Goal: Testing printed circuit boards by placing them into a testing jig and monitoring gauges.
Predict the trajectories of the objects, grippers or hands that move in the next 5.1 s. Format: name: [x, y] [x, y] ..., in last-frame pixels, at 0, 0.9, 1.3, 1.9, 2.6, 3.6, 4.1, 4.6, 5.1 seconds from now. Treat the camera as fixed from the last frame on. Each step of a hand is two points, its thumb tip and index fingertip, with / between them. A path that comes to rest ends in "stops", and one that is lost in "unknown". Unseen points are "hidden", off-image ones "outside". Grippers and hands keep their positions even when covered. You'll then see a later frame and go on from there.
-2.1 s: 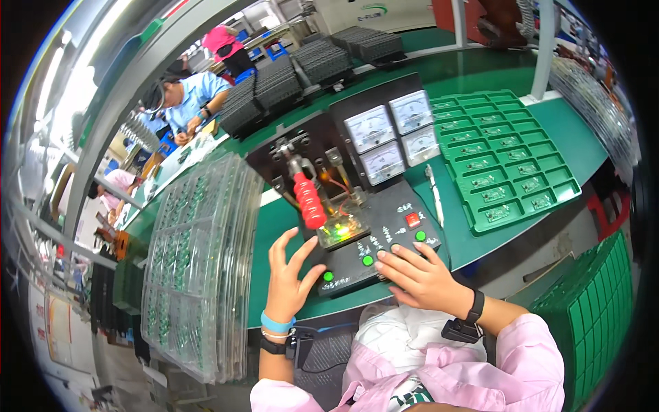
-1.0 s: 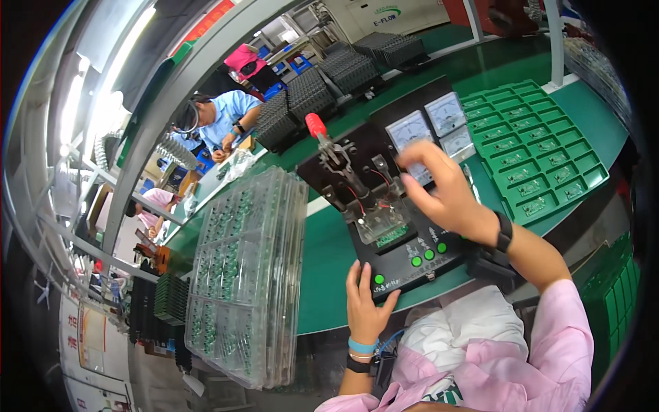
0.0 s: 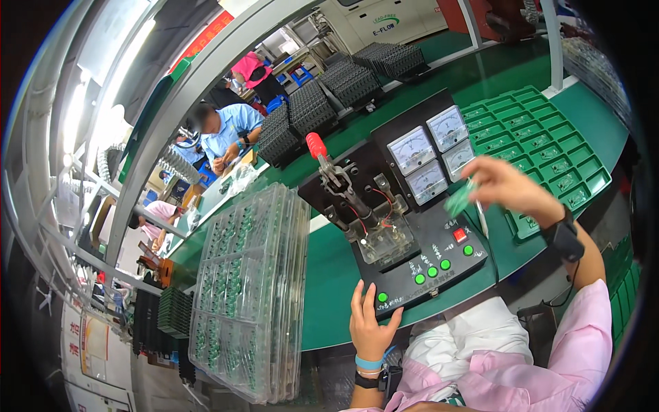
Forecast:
small green circuit board: [459, 200] [514, 114] hidden hidden hidden hidden hidden hidden hidden
bunch of green circuit boards: hidden hidden hidden hidden hidden hidden [242, 279] [226, 276] [347, 288]
left hand: [398, 307]/[372, 284] [392, 315]/[367, 290] [394, 317]/[362, 291] [221, 315]/[212, 296] [227, 316]/[233, 265] [232, 285]/[238, 270] [240, 287]/[241, 269] [235, 282]/[223, 269] [346, 298]/[341, 272]
right hand: [473, 197]/[468, 181] [513, 116]/[514, 106] [517, 110]/[520, 111] stops

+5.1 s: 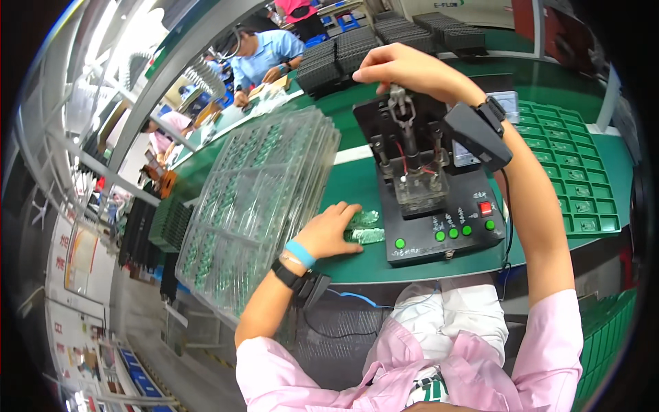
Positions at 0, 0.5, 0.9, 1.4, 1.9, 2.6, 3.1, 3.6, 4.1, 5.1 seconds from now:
red-handled clamp lever: hidden hidden hidden [378, 58] [385, 72] stops
small green circuit board: hidden hidden [414, 216] [421, 204] [422, 205] [422, 205] [422, 205] [421, 205] [464, 192] hidden
left hand: [356, 238]/[358, 211] [362, 228]/[366, 218] [397, 226]/[407, 215] [433, 242]/[434, 222] [395, 235]/[388, 211] [408, 251]/[402, 197] [367, 240]/[360, 220] [364, 242]/[368, 229] [416, 222]/[426, 202] [413, 130]/[359, 86]
right hand: [361, 73]/[370, 76] [364, 80]/[366, 79] [362, 80]/[365, 80] [353, 65]/[354, 47] [467, 246]/[460, 225] [445, 256]/[437, 236] [444, 127]/[437, 95] [430, 210]/[431, 193] [469, 202]/[474, 191] [555, 95]/[563, 88]

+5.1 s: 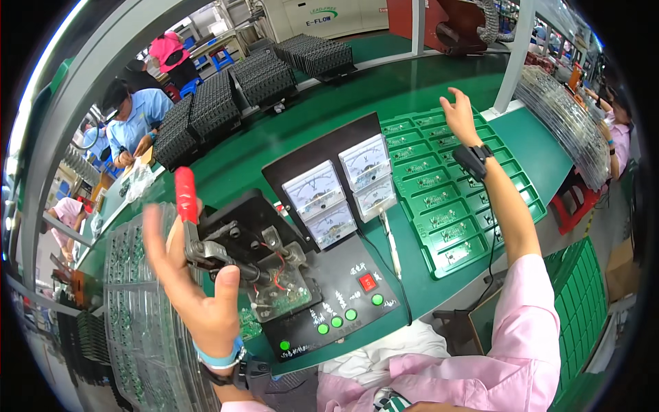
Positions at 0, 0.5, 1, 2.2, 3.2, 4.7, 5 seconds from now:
small green circuit board: [286, 306] [286, 306] [286, 306] [292, 296] [531, 202] [532, 219] [532, 219]
left hand: [235, 272]/[167, 220] [292, 337]/[273, 312] [289, 338]/[253, 306] [250, 330]/[247, 322] [327, 318]/[305, 295] [284, 331]/[253, 302] [290, 334]/[260, 295]
right hand: [441, 96]/[450, 84] [362, 340]/[342, 324] [345, 340]/[334, 327] [307, 295]/[308, 277] [544, 194]/[545, 189] [347, 336]/[339, 327] [333, 330]/[334, 320]

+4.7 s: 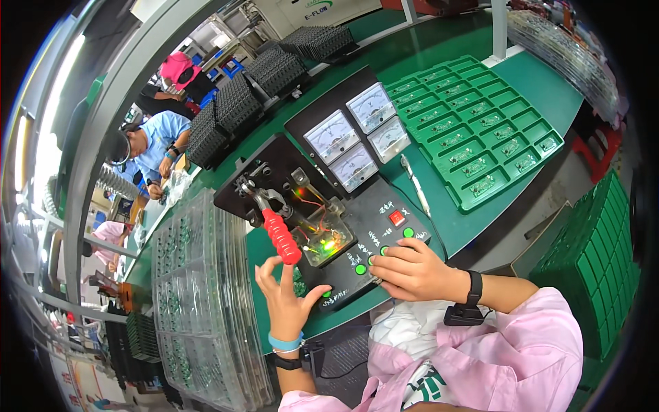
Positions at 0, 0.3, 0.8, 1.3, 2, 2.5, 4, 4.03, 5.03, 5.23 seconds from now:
red-handled clamp lever: [281, 237] [281, 237] [210, 127] [225, 150] [225, 150] [225, 150] [265, 232] [218, 189] [223, 150] [223, 150]
small green circuit board: [329, 247] [329, 247] [329, 247] [331, 246] [397, 192] [535, 116] [535, 133] stops
small green circuit board: hidden hidden hidden hidden [330, 240] [333, 244] hidden hidden [341, 241] [357, 227]
small green circuit board: hidden hidden hidden hidden hidden hidden hidden hidden [320, 269] [325, 248]
left hand: [325, 283]/[292, 255] [331, 288]/[298, 248] [323, 282]/[297, 259] [298, 291]/[294, 284] [344, 254]/[340, 237] [278, 213]/[222, 183] [338, 285]/[300, 245] [337, 285]/[298, 247] [317, 283]/[316, 264] [339, 263]/[335, 241]
right hand: [387, 282]/[377, 271] [371, 274]/[370, 263] [219, 215]/[191, 183] [346, 242]/[341, 226] [407, 194]/[406, 180] [532, 110]/[532, 100] [305, 292]/[293, 267] [287, 277]/[269, 250] [345, 239]/[342, 221] [373, 225]/[374, 210]

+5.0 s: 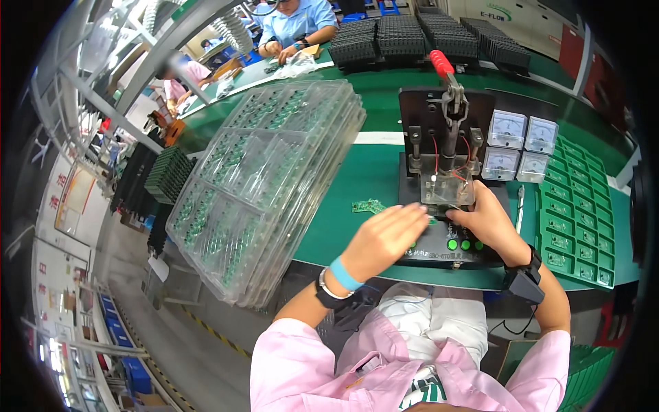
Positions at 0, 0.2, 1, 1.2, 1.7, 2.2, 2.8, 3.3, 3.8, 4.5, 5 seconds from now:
red-handled clamp lever: [442, 64] [442, 64] [442, 64] [442, 64] [442, 64] [442, 64] [453, 50] [444, 64] stops
small green circuit board: [453, 210] [476, 210] [606, 247] stops
small green circuit board: [430, 219] [442, 206] [443, 208] [443, 208] [443, 208] [443, 208] [443, 208] [441, 208] [439, 208] [577, 250] [608, 227]
small green circuit board: hidden hidden hidden hidden hidden hidden hidden [382, 209] [386, 196] [366, 177] [426, 199]
left hand: [407, 229]/[421, 213] [435, 227]/[446, 207] [475, 252]/[493, 200] [483, 134]/[449, 61] [413, 225]/[406, 185] [424, 244]/[423, 190] [416, 228]/[407, 182] [379, 218]/[381, 203] [379, 193]/[378, 192] [361, 184]/[363, 171] [413, 214]/[426, 204]
right hand: [449, 211]/[456, 196] [476, 219]/[484, 208] [612, 257]/[614, 248] [614, 248]/[615, 239] [491, 271]/[493, 242] [460, 271]/[462, 253] [454, 157]/[441, 115] [461, 210]/[462, 194] [447, 211]/[450, 195] [572, 253]/[578, 242] [611, 228]/[612, 226]

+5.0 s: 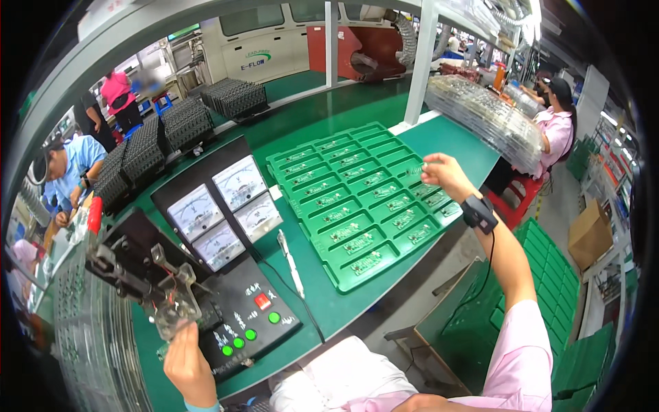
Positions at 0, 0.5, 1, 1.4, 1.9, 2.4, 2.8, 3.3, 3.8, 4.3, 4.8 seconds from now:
red-handled clamp lever: [95, 214] [95, 214] [95, 214] [95, 214] [95, 214] [95, 214] [95, 214] [95, 214] [95, 214] [95, 214] [144, 319]
small green circuit board: [416, 170] [372, 135] hidden hidden hidden hidden hidden hidden hidden hidden hidden
small green circuit board: [185, 323] [188, 335] [201, 318] [197, 317] hidden hidden hidden [195, 323] stops
left hand: [188, 340]/[190, 326] [194, 352]/[196, 335] [211, 340]/[205, 322] [215, 336]/[208, 319] [238, 344]/[204, 312] [251, 353]/[206, 308] [271, 347]/[219, 304] [262, 341]/[216, 306] [261, 344]/[216, 309] [242, 361]/[215, 331] [159, 304]/[117, 295]
right hand: [424, 165]/[423, 162] [378, 132]/[381, 128] [396, 253]/[391, 240] [345, 310]/[343, 295] [336, 316]/[336, 305] [337, 314]/[337, 304] [353, 310]/[348, 300] [355, 310]/[348, 295] unknown

